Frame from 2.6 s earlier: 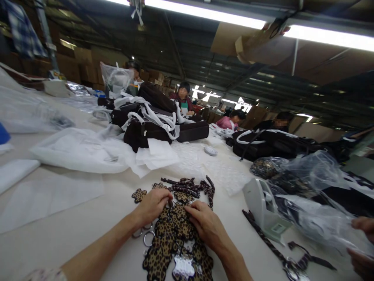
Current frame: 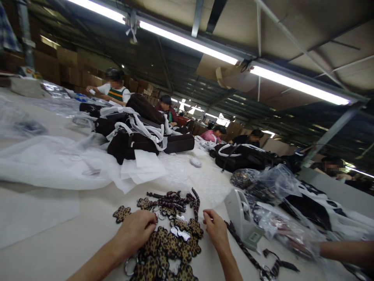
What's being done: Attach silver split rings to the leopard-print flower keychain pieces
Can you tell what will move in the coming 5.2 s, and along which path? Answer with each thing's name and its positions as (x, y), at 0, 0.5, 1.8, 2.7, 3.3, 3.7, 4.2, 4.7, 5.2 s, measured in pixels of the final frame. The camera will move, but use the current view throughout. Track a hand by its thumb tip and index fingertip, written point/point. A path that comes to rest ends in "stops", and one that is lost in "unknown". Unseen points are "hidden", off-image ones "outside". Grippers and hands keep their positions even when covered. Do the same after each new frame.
silver ring: hidden hidden (130, 224) (167, 228) (170, 233) (172, 229) (174, 237) (177, 245) (172, 234)
dark knotted cord strap: (196, 202) (187, 197) hidden hidden hidden hidden hidden hidden hidden
left hand: (153, 224)/(154, 230) (150, 215)/(152, 220) (133, 195)/(140, 198) (166, 230)/(164, 227) (172, 234)/(175, 226) (170, 235)/(166, 241) (177, 240)/(168, 246) (178, 240)/(172, 253) (176, 229)/(169, 234)
right hand: (203, 211)/(201, 212) (192, 200)/(190, 193) (130, 235)/(130, 224) (169, 240)/(171, 226) (173, 238)/(173, 230) (172, 238)/(173, 224) (173, 245)/(175, 233) (175, 241)/(174, 245) (171, 241)/(173, 235)

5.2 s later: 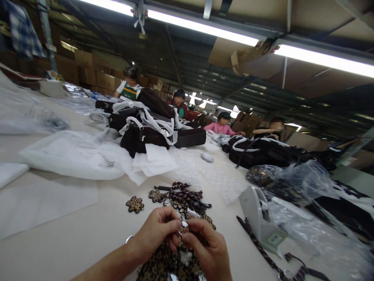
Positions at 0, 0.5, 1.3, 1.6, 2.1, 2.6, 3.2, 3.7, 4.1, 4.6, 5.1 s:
silver ring: (183, 227) (181, 227) (204, 215) (204, 219) (201, 225) (192, 234) (190, 236) (202, 223) (210, 222) (204, 227) (203, 229)
leopard-print flower charm: hidden hidden (173, 231) (173, 234) (173, 226) (183, 241) (182, 245) (192, 235) (208, 245) (203, 249) (199, 247)
dark knotted cord strap: hidden hidden hidden hidden hidden hidden hidden (188, 200) (188, 197) (199, 225) (193, 231)
left hand: (187, 222)/(180, 227) (184, 220)/(176, 225) (171, 215)/(176, 221) (173, 231)/(176, 229) (180, 217)/(185, 204) (188, 234)/(195, 227) (187, 230)/(195, 233) (178, 212)/(183, 213) (181, 200)/(186, 205) (205, 218)/(211, 219) (203, 228)/(212, 226)
right hand: (183, 233)/(184, 228) (182, 232)/(179, 229) (211, 221)/(209, 220) (213, 225)/(211, 226) (210, 230)/(207, 232) (199, 238)/(197, 238) (197, 237)/(195, 238) (208, 225)/(206, 229) (219, 225)/(216, 229) (216, 232)/(214, 235) (212, 229)/(212, 234)

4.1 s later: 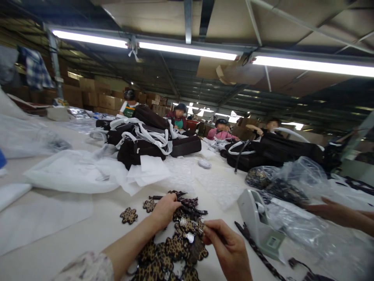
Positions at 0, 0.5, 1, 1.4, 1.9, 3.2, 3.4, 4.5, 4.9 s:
silver ring: (201, 227) (195, 232) (194, 235) (249, 218) (238, 254) stops
silver ring: hidden hidden hidden hidden (132, 249) (132, 249) (132, 249) (164, 217) (165, 217)
leopard-print flower charm: (196, 250) (191, 253) (189, 253) (235, 222) (246, 270) stops
dark knotted cord strap: (181, 205) (188, 230) (183, 237) (214, 238) (261, 268) stops
dark knotted cord strap: hidden hidden hidden hidden (158, 199) (134, 202) (136, 203) (146, 224) (147, 224)
left hand: (174, 208)/(179, 213) (191, 222)/(198, 223) (187, 231)/(197, 228) (180, 218)/(188, 218) (150, 206)/(156, 209) (144, 192)/(145, 190) (146, 192)/(148, 189) (160, 215)/(158, 221) (161, 213)/(161, 220)
right hand: (204, 227)/(202, 232) (199, 233)/(200, 238) (196, 231)/(199, 237) (247, 220)/(249, 216) (182, 230)/(174, 228) (164, 229)/(160, 217) (145, 240)/(137, 241) (160, 223)/(164, 215) (163, 219)/(167, 214)

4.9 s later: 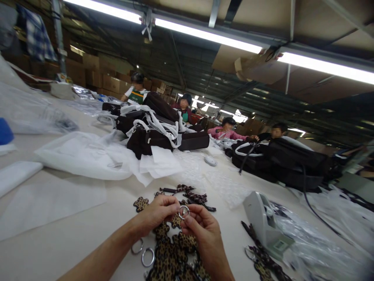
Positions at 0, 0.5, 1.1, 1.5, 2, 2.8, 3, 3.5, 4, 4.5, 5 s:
dark knotted cord strap: (168, 218) (164, 223) (162, 230) (162, 232) (162, 232) (161, 234) (162, 235) (162, 235) (160, 241) stops
right hand: (185, 216)/(186, 209) (182, 218)/(185, 208) (186, 215)/(185, 207) (186, 218)/(182, 217) (189, 213)/(189, 215) (189, 214)/(187, 211) (188, 214)/(187, 210) (184, 219)/(183, 208) (183, 218)/(183, 206) (183, 218)/(184, 208) (182, 220)/(181, 211)

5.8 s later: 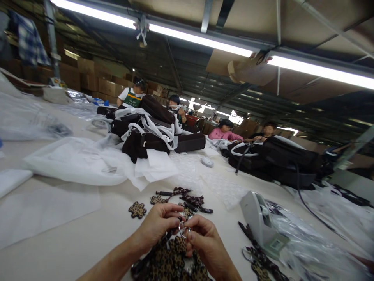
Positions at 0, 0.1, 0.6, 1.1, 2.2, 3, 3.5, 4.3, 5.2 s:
silver ring: (183, 229) (183, 231) (180, 230) (195, 220) (184, 230) (176, 234) (177, 235) (177, 241) (174, 240)
dark knotted cord strap: (153, 251) (153, 252) (154, 251) (173, 235) (171, 241) (166, 250) (166, 252) (165, 244) (163, 249)
leopard-print flower charm: (158, 201) (158, 201) (158, 201) (157, 203) (171, 223) (162, 232) (163, 237) stops
left hand: (181, 225)/(186, 212) (182, 225)/(188, 218) (177, 225)/(186, 222) (164, 215)/(167, 219) (173, 224)/(179, 226) (170, 228)/(177, 218) (176, 229)/(183, 224) (170, 225)/(177, 211) (172, 228)/(178, 210)
right hand: (186, 233)/(186, 229) (184, 234)/(185, 230) (183, 230)/(183, 228) (197, 217)/(198, 214) (188, 232)/(189, 230) (180, 237)/(182, 234) (180, 237)/(181, 235) (177, 240)/(180, 237) (174, 240)/(177, 237)

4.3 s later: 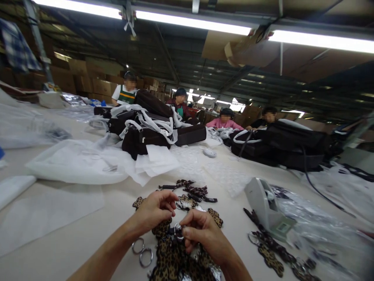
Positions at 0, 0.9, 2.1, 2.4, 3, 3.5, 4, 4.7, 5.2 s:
silver ring: (179, 232) (177, 231) (193, 218) (193, 219) (189, 223) (189, 223) (182, 229) (183, 225) (272, 198)
dark knotted cord strap: (168, 236) (166, 241) (178, 235) (181, 233) (176, 234) (178, 232) (175, 235) (175, 237) (238, 211)
leopard-print flower charm: (162, 226) (163, 228) (163, 228) (164, 227) (164, 230) (163, 223) (171, 218) (174, 228) (218, 218)
left hand: (172, 217)/(178, 203) (174, 219)/(179, 202) (167, 218)/(172, 218) (162, 238)/(169, 220) (154, 234)/(169, 219) (163, 210)/(171, 207) (170, 222)/(181, 214) (170, 226)/(188, 219) (175, 209)/(182, 202)
right hand: (180, 231)/(182, 228) (177, 231)/(180, 228) (194, 218)/(196, 217) (195, 219)/(195, 217) (190, 223)/(191, 220) (189, 222)/(190, 221) (183, 227)/(185, 226) (184, 220)/(186, 220) (274, 200)/(277, 194)

